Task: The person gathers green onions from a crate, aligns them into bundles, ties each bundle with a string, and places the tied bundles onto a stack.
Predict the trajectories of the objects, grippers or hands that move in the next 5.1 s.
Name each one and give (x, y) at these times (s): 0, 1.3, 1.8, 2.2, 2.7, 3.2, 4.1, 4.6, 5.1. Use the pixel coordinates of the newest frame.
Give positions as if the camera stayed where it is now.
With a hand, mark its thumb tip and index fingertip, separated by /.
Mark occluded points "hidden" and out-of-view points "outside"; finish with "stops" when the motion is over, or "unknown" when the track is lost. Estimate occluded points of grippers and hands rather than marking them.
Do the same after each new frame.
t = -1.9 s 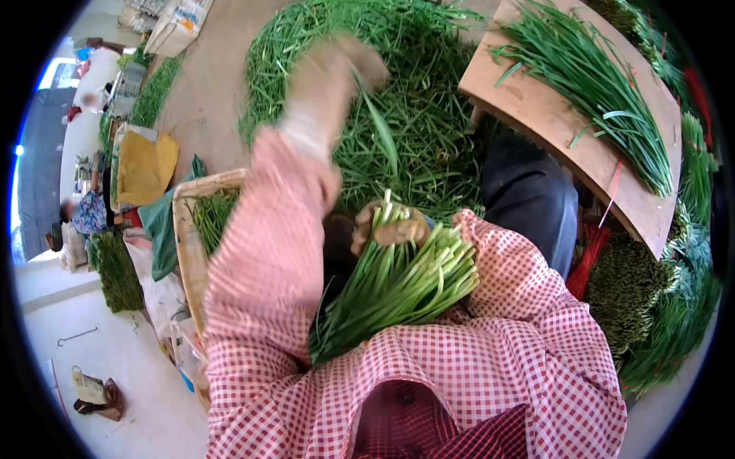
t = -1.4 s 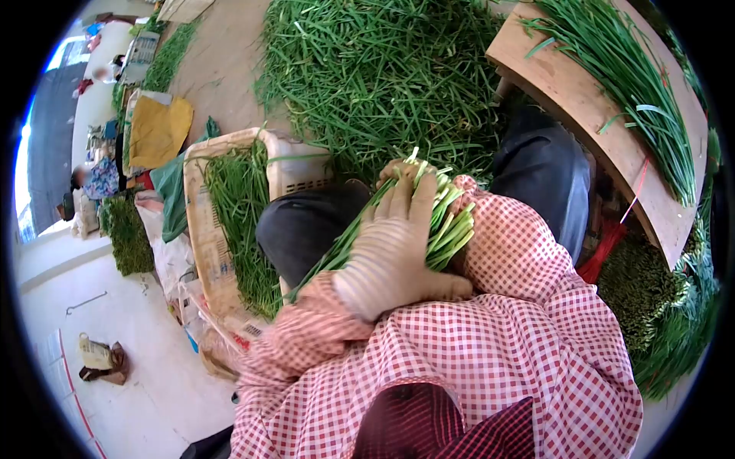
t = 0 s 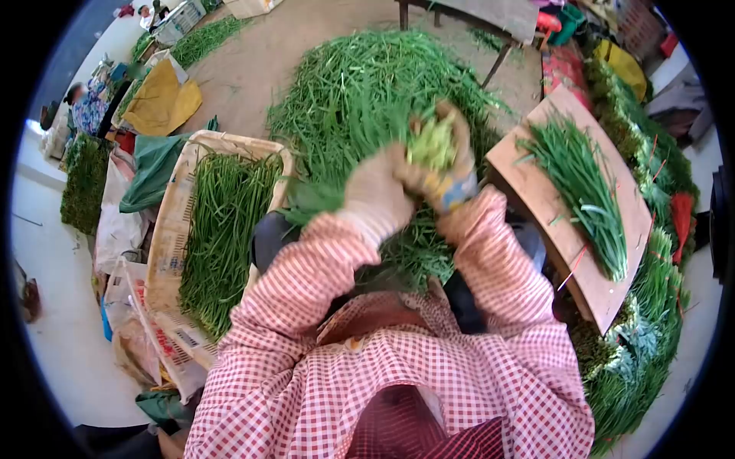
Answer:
bunch of green onions: (396, 143) (328, 171) (552, 110) (579, 115) (487, 130) (402, 132) (350, 139) (274, 123) (301, 121)
left hand: (415, 186)/(409, 158) (318, 224)/(365, 190) (538, 220)/(560, 172) (562, 137)/(571, 145) (496, 129)/(503, 120) (390, 118)/(408, 89) (297, 119)/(326, 73) (256, 109)/(276, 87) (327, 135)/(337, 119)
right hand: (399, 155)/(438, 102) (333, 352)/(289, 330) (579, 168)/(535, 140) (607, 161)/(591, 139) (487, 109)/(492, 109) (496, 93)/(475, 103) (470, 184)/(469, 185) (426, 144)/(429, 104) (374, 224)/(397, 147)

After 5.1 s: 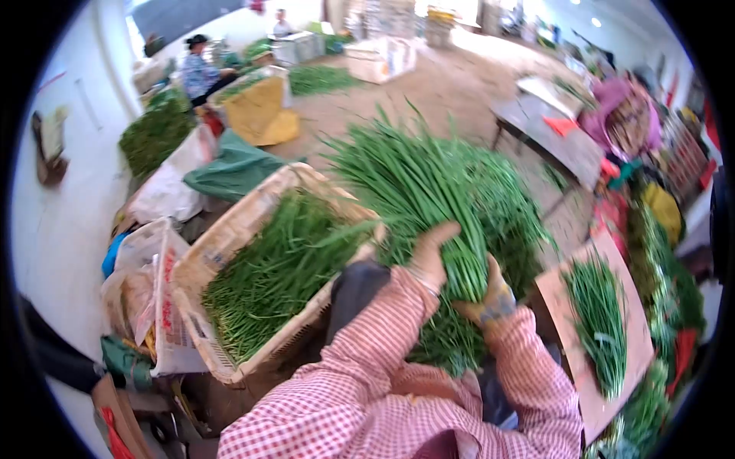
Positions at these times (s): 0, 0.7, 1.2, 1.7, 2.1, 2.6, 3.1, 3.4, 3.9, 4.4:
bunch of green onions: (431, 207) (443, 205) (453, 213) (492, 251) (531, 299) (530, 320) (518, 329) (512, 330) (503, 336) (501, 345)
left hand: (451, 226)/(458, 217) (462, 239)/(476, 230) (471, 244)/(484, 232) (502, 329)/(503, 327) (485, 415)/(504, 409) (522, 387)/(538, 380) (424, 256)/(436, 242) (473, 244)/(472, 233) (452, 262)/(456, 254) (493, 255)/(484, 256)
right hand: (452, 303)/(486, 253) (456, 298)/(491, 259) (463, 301)/(493, 262) (531, 292)/(543, 249) (564, 353)/(589, 317) (549, 379)/(567, 351) (545, 382)/(563, 361) (545, 383)/(562, 361) (544, 386)/(558, 366) (545, 387)/(548, 366)

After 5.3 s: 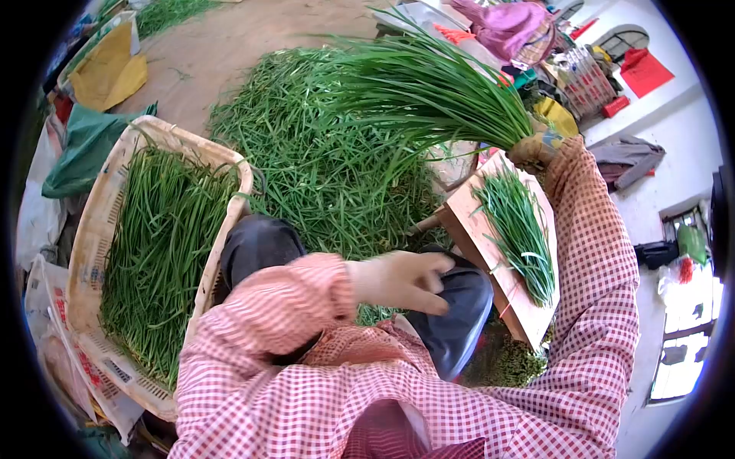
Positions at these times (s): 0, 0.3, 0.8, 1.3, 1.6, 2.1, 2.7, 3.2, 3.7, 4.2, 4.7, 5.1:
bunch of green onions: (448, 98) (431, 181) (512, 246) (518, 244) (541, 252) (534, 252) (529, 241) (530, 239) (534, 246) (519, 242) (528, 241) (529, 242)
left hand: (442, 300)/(445, 271) (455, 195)/(489, 199) (498, 210)/(506, 201) (506, 120)/(497, 124) (554, 264)/(577, 228) (526, 287)/(549, 257) (533, 290)/(545, 257) (533, 287)/(552, 256) (544, 283)/(548, 276) (491, 127)/(484, 114) (537, 281)/(546, 260) (530, 284)/(543, 260)
right hand: (516, 152)/(507, 130) (488, 212)/(486, 173) (522, 286)/(522, 275) (528, 289)/(543, 264) (531, 295)/(536, 266) (535, 297)/(554, 271) (537, 289)/(558, 258) (539, 293)/(544, 264) (532, 288)/(540, 264) (537, 288)/(541, 262) (533, 290)/(546, 264) (534, 292)/(544, 268)

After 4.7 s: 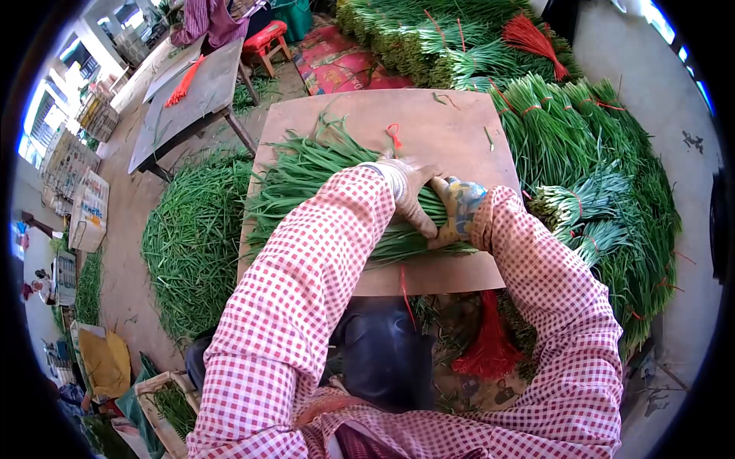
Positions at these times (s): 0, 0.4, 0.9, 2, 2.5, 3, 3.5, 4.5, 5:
bunch of green onions: (362, 201) (358, 206) (359, 207) (354, 210) (364, 220) (364, 215) (357, 215) (345, 211) (347, 212)
red string: (403, 283) (403, 283) (403, 283) (407, 269) (432, 200) (429, 282) (438, 222) (452, 206) (446, 217)
left hand: (426, 235)/(432, 172) (419, 249)/(420, 183) (421, 255)/(415, 192) (422, 249)/(421, 189) (422, 250)/(423, 189) (423, 250)/(420, 189) (425, 255)/(419, 187) (419, 256)/(417, 191) (418, 254)/(421, 193)
right hand: (436, 247)/(433, 181) (436, 252)/(432, 191) (430, 179)/(431, 157) (418, 227)/(420, 215) (413, 295)/(401, 286) (432, 329)/(431, 322) (420, 249)/(447, 197) (431, 223)/(454, 178) (423, 194)/(428, 191)

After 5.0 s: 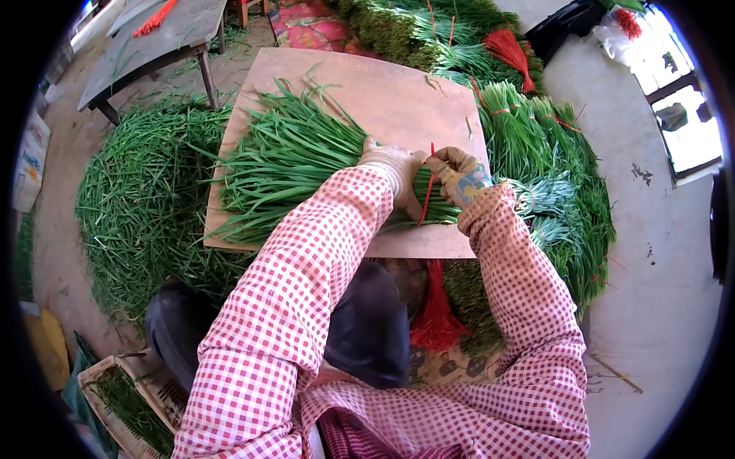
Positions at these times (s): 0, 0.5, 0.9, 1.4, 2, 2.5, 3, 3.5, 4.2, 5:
bunch of green onions: (342, 170) (353, 171) (354, 172) (354, 175) (336, 180) (344, 177) (346, 181) (378, 197) (384, 186) (407, 108)
red string: (430, 189) (434, 204) (443, 200) (447, 225) (436, 200) (436, 201) (437, 202) (437, 219) (425, 220) hidden
left hand: (414, 218)/(417, 163) (416, 210)/(416, 155) (418, 220)/(428, 158) (417, 220)/(439, 163) (371, 326)/(368, 320) (360, 222)/(350, 231) (191, 264)/(194, 257) (232, 278)/(226, 265) (407, 245)/(400, 242) (419, 188)/(409, 150)
right hand: (427, 164)/(427, 162) (465, 199)/(460, 193) (458, 180)/(459, 182) (466, 228)/(455, 228) (453, 169)/(450, 170) (450, 167)/(449, 169) (443, 163)/(442, 163) (489, 121)/(488, 120) (416, 242)/(421, 204) (388, 196)/(407, 146)

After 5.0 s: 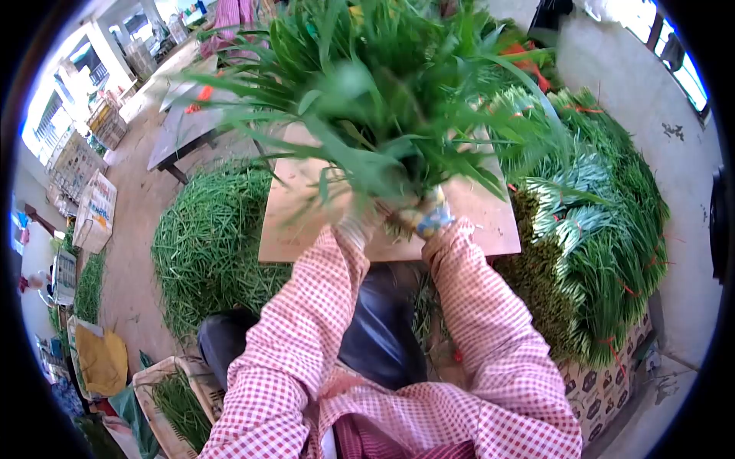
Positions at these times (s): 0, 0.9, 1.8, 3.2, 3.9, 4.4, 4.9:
bunch of green onions: (385, 132) (341, 209) (339, 213) (273, 289) (241, 311) (210, 315) (160, 320)
red string: hidden (388, 218) (380, 203) (283, 298) (240, 309) (224, 325) (161, 318)
single green onion leaf: hidden (315, 144) (314, 150) (355, 220) (297, 279) (271, 290) (342, 357)
left hand: (404, 190)/(398, 165) (379, 233)/(379, 175) (380, 221)/(371, 185) (252, 307)/(241, 287) (220, 309)/(264, 302) (205, 323)/(224, 307) (146, 322)/(170, 304)
right hand: (387, 204)/(399, 162) (412, 236)/(408, 178) (376, 222)/(372, 230) (318, 327)/(288, 280) (316, 343)/(316, 327) (266, 343)/(275, 335) (392, 369)/(403, 365)

